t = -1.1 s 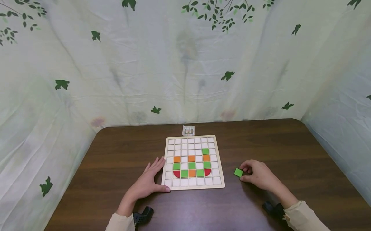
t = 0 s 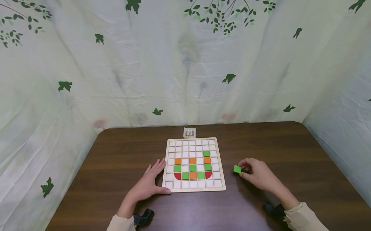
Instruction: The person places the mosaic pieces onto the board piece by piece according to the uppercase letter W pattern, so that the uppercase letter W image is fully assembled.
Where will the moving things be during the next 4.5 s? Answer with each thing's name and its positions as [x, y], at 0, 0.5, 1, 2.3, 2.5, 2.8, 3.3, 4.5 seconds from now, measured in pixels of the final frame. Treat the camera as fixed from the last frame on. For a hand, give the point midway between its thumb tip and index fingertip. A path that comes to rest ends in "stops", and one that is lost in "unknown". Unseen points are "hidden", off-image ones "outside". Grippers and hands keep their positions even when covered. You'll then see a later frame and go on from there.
green square mosaic tile: [237, 169] [231, 165] [221, 161] [192, 156] [189, 156] [185, 156] [181, 155] [178, 155]
right hand: [234, 171] [227, 166] [217, 162] [189, 157] [185, 156] [182, 155] [177, 153] [174, 154]

